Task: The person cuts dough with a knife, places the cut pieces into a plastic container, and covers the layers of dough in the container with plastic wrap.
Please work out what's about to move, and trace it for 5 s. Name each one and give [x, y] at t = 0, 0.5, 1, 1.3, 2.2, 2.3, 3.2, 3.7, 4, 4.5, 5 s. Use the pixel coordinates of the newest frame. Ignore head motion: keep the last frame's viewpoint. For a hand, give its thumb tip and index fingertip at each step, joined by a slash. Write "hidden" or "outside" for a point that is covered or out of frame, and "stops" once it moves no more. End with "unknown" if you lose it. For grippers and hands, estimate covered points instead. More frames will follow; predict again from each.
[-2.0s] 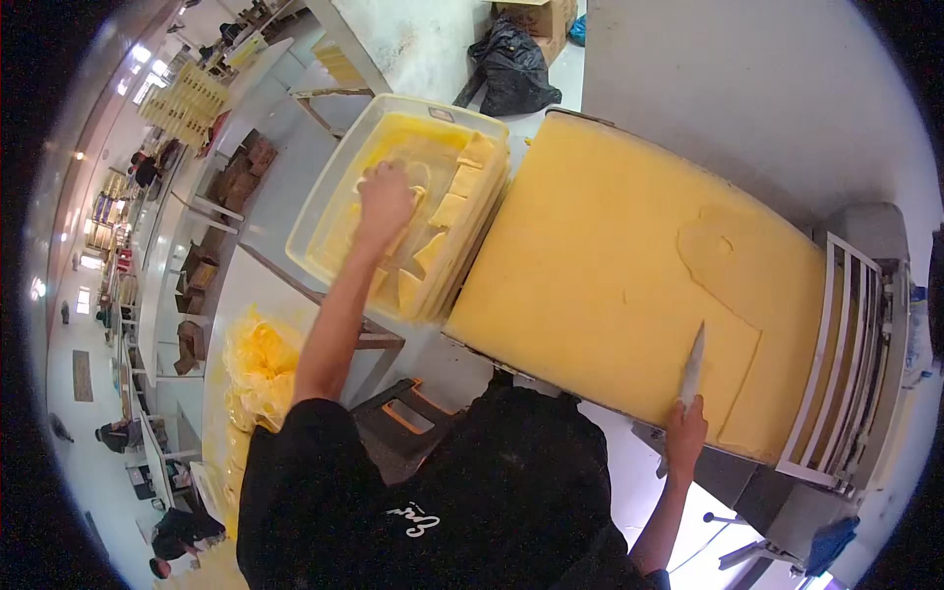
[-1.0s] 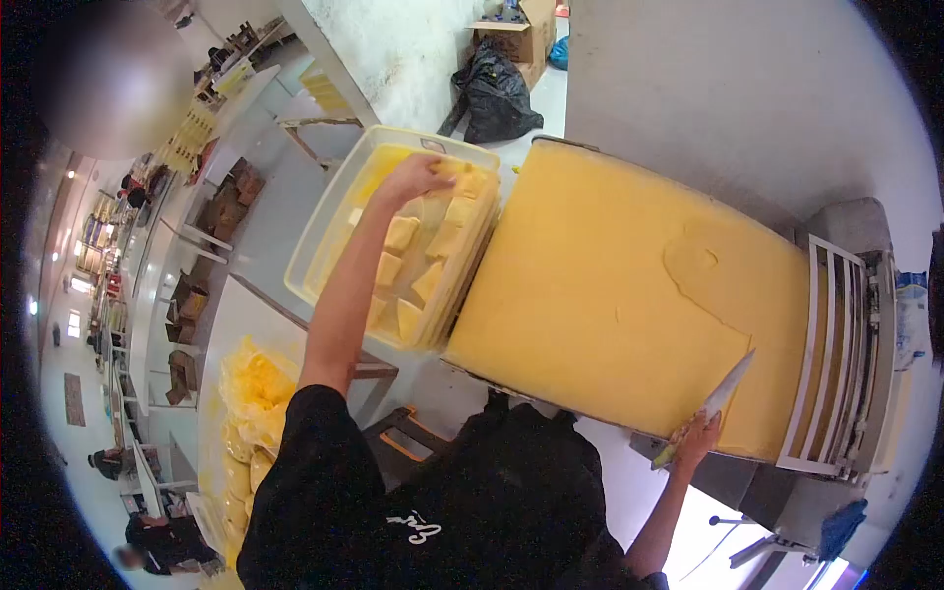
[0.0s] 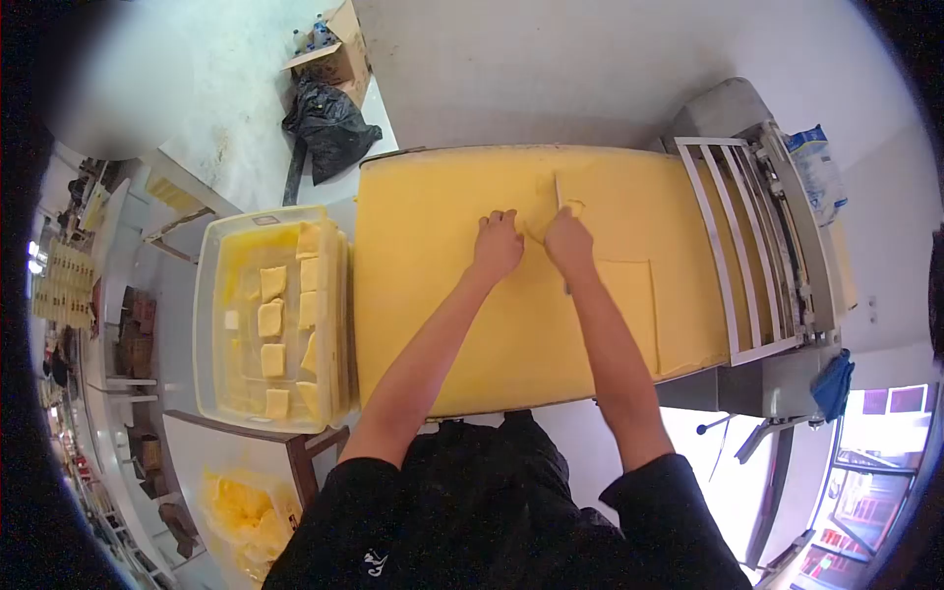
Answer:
kitchen knife: [562, 224] [589, 374] [562, 355] [515, 346] [501, 351] [500, 352] [512, 345] [510, 343] [521, 337] [579, 324] [573, 323]
dough end piece: [537, 221] [557, 218] [477, 331] [462, 337] [322, 321] [267, 256] [273, 246] stops
small dough piece: hidden hidden [502, 323] [490, 331] [474, 334] [474, 334] [477, 331] [256, 384] [250, 399] stops
narrow dough piece: hidden hidden [527, 314] [518, 322] [512, 317] [512, 317] [512, 317] [512, 317] [514, 319] [519, 322] [246, 351]
left hand: [520, 235]/[512, 212] [566, 222]/[547, 200] [484, 339]/[477, 324] [468, 341]/[450, 323] [342, 334]/[331, 315] [278, 263]/[269, 253] [483, 335]/[476, 313] [248, 378]/[242, 371] [228, 398]/[225, 392] [522, 329]/[518, 314] [251, 350]/[243, 340]
right hand: [556, 224]/[563, 217] [592, 381]/[595, 375] [566, 372]/[575, 365] [527, 368]/[530, 358] [502, 363]/[509, 356] [501, 364]/[509, 358] [520, 358]/[528, 349] [514, 356]/[521, 347] [522, 353]/[529, 345] [570, 333]/[573, 337] [569, 329]/[571, 334]

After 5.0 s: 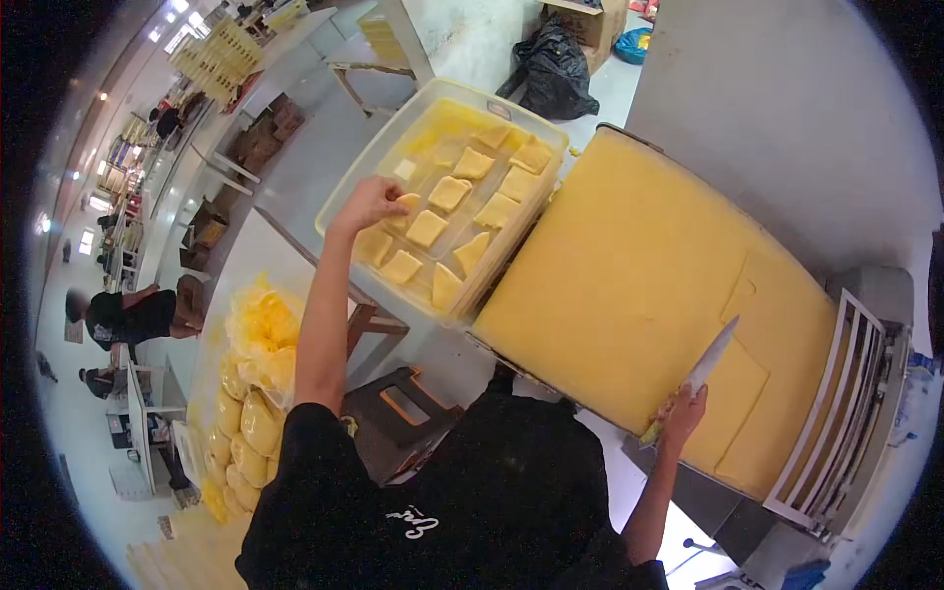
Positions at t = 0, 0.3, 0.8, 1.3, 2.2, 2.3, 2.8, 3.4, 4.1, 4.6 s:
kitchen knife: [695, 379] [696, 380] [764, 293] [739, 342] [746, 440] [739, 432] [645, 351] [653, 357] [667, 376] [701, 381]
square dough piece: hidden hidden [758, 270] [758, 269] [783, 293] [686, 327] [627, 335] [424, 177] stops
dough scraps: hidden hidden hidden hidden hidden hidden [670, 351] [670, 351] [661, 344] [621, 311]
square dough piece: hidden hidden [735, 317] [735, 317] [777, 370] [723, 359] [695, 364] stops
left hand: [410, 207]/[407, 193] [398, 210]/[389, 194] [576, 193]/[578, 185] [754, 264]/[757, 255] [800, 308]/[795, 290] [706, 324]/[703, 314] [623, 335]/[615, 324] [419, 170]/[418, 159] [659, 346]/[662, 333] [614, 312]/[615, 300]
right hand: [689, 381]/[686, 387] [688, 386]/[684, 389] [765, 290]/[772, 292] [730, 357]/[738, 354] [739, 445]/[738, 444] [735, 438]/[736, 438] [634, 373]/[648, 358] [648, 361]/[649, 363] [662, 393]/[670, 393] [692, 382]/[689, 384]

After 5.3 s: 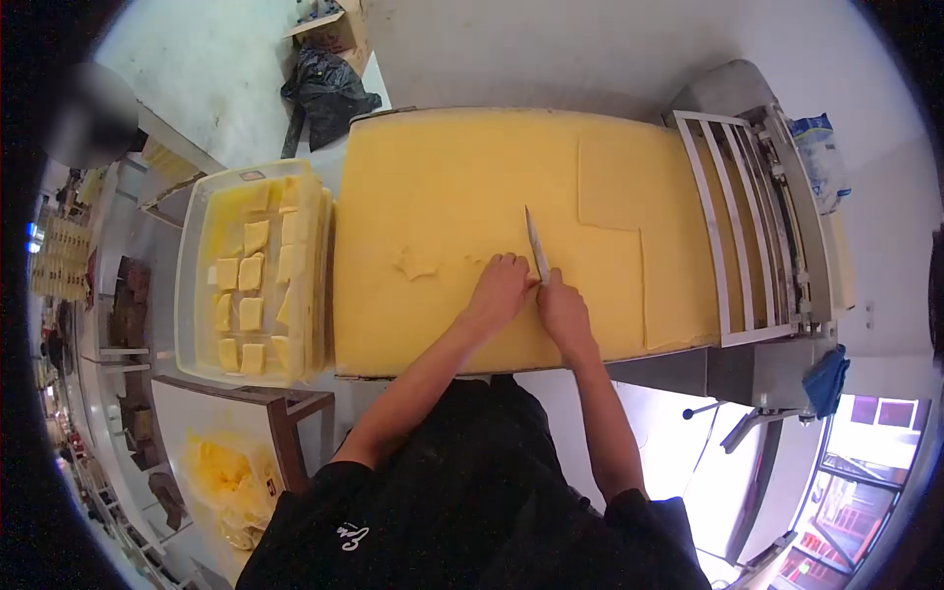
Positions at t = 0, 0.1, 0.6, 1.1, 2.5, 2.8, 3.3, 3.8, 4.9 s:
kitchen knife: [544, 271] [560, 282] [573, 288] [573, 288] [597, 288] [615, 208] [612, 163] [607, 305] [579, 331]
dough scraps: [416, 267] [416, 267] [374, 274] [329, 277] stops
square dough piece: [555, 270] [555, 270] [555, 270] [555, 270] [219, 240] stops
dough end piece: hidden hidden hidden hidden hidden [598, 141] [598, 141] [598, 145] [469, 303]
left hand: [526, 287]/[521, 273] [506, 285]/[500, 274] [381, 291]/[381, 270] [360, 280]/[336, 267] [228, 219]/[221, 209] [379, 151]/[380, 135] [584, 154]/[587, 132] [600, 150]/[608, 126] [478, 302]/[463, 282]
right hand: [545, 289]/[553, 285] [552, 289]/[558, 289] [568, 292]/[571, 301] [567, 292]/[567, 297] [585, 300]/[590, 292] [608, 213]/[618, 210] [606, 161]/[614, 159] [606, 325]/[614, 315] [577, 351]/[585, 348]

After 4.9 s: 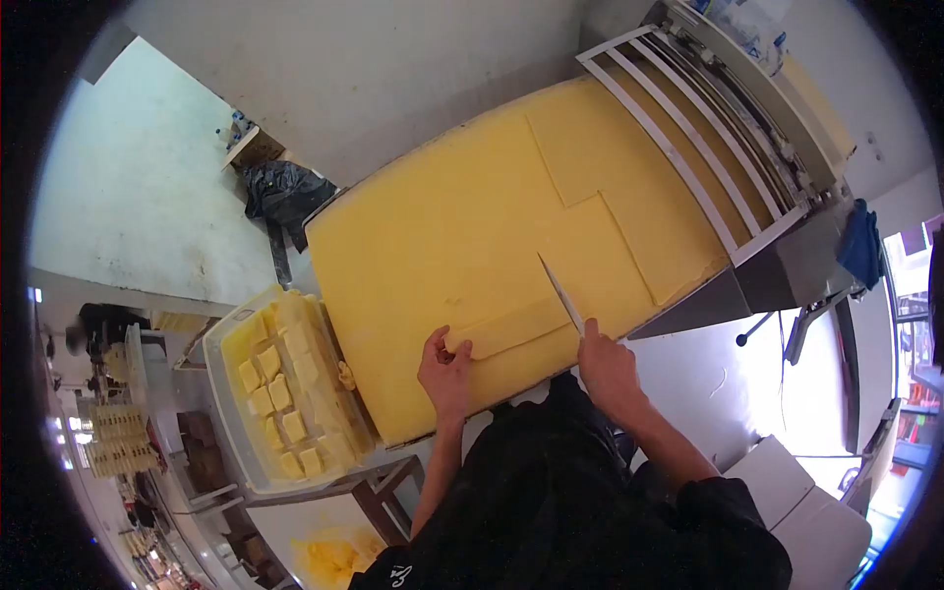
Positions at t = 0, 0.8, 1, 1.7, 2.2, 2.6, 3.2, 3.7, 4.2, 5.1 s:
kitchen knife: [578, 322] [514, 347] [511, 341] [520, 326] [535, 326] [544, 317] [519, 344] [521, 343] [567, 327] [544, 322]
dough end piece: [462, 344] [459, 345] [461, 343] [413, 361] [240, 342] stops
small square dough piece: [490, 336] [490, 337] [490, 337] [490, 337] [490, 337] [490, 337] [459, 352] [272, 464] stops
small square dough piece: [516, 326] [519, 324] [519, 324] [519, 324] [519, 324] [519, 324] [519, 324] [519, 324] [519, 324] [248, 422]
left hand: [468, 340]/[450, 327] [471, 343]/[457, 332] [470, 343]/[454, 332] [412, 371]/[403, 355] [240, 340]/[230, 338] [233, 303]/[227, 294] [459, 358]/[444, 354] [269, 463]/[256, 461] [315, 405]/[313, 398] [254, 420]/[247, 415]
right hand: [584, 342]/[591, 336] [527, 363]/[530, 352] [522, 361]/[525, 348] [521, 345]/[525, 331] [534, 334]/[540, 336] [545, 328]/[551, 332] [534, 363]/[541, 351] [527, 358]/[536, 344] [568, 344]/[575, 336] [550, 340]/[560, 326]

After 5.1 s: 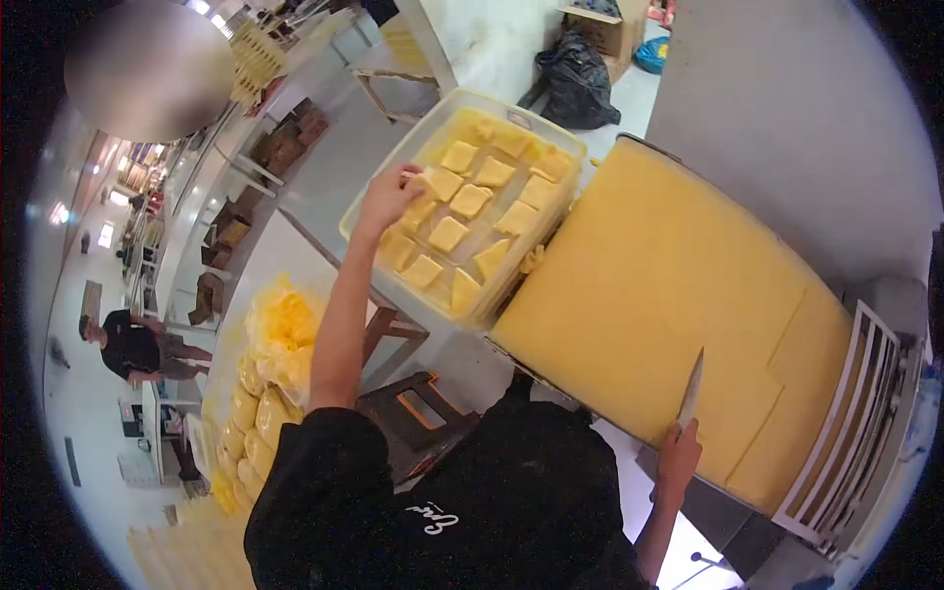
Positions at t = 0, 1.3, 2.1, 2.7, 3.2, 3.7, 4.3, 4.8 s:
kitchen knife: [686, 413] [703, 435] [695, 418] [716, 435] [720, 437] [720, 434] [715, 427] [812, 331]
small square dough piece: [417, 183] [396, 196] stops
small square dough piece: hidden [691, 402] [426, 161] [416, 169] stops
small square dough piece: [703, 418] [703, 418] [703, 418] [703, 418] [710, 369] [438, 139] [440, 144] [442, 148]
left hand: [424, 189]/[422, 177] [694, 402]/[698, 384] [427, 163]/[428, 143] [649, 295]/[659, 292] [707, 373]/[706, 360] [440, 140]/[438, 132] [483, 141]/[484, 132] [716, 324]/[719, 293]
right hand: [677, 427]/[687, 426] [692, 448]/[698, 449] [686, 426]/[696, 425] [710, 437]/[706, 441] [714, 437]/[711, 437] [715, 435]/[712, 434] [712, 430]/[712, 428] [812, 334]/[815, 335]

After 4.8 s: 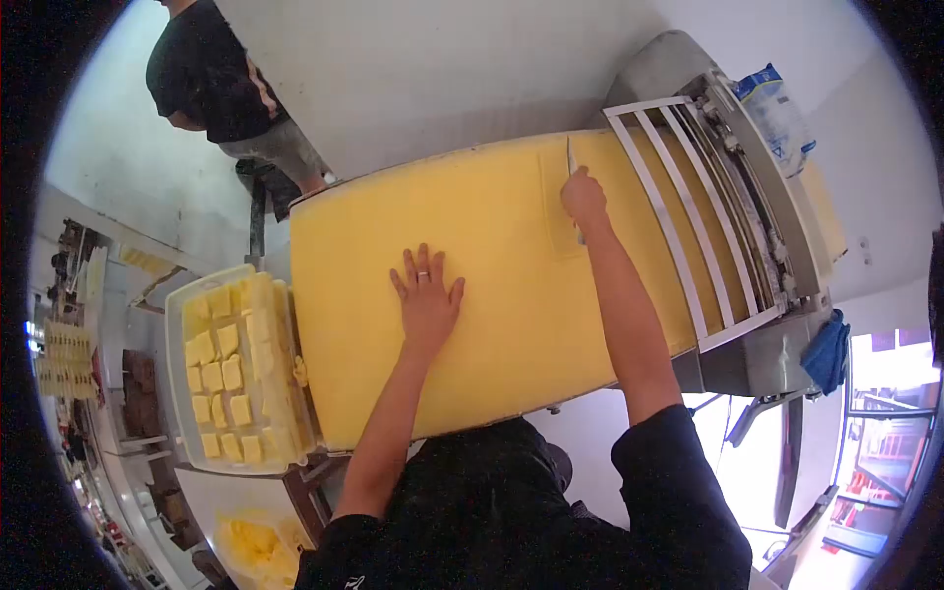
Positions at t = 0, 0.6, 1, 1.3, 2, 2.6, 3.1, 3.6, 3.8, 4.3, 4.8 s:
kitchen knife: [574, 181] [568, 175] [585, 262] [596, 338] [579, 351] [508, 353] [461, 370] stops
long dough strip: [558, 211] [558, 211] [558, 211] [556, 215] [503, 350] [477, 355] [505, 348] stops
dough end piece: hidden hidden hidden hidden hidden [421, 373] [416, 374] [182, 316] stops
left hand: [457, 282]/[437, 256] [457, 280]/[436, 256] [512, 206]/[512, 186] [554, 167]/[547, 148] [445, 345]/[434, 322] [425, 368]/[414, 356] [415, 379]/[400, 368] [183, 317]/[176, 310] [186, 320]/[180, 309] [217, 312]/[200, 302] [228, 342]/[203, 328]
right hand: [574, 184]/[582, 180] [568, 176]/[573, 175] [587, 280]/[594, 264] [599, 359]/[605, 346] [590, 369]/[597, 365] [513, 372]/[516, 358] [470, 393]/[472, 380] [465, 387]/[476, 374] stops

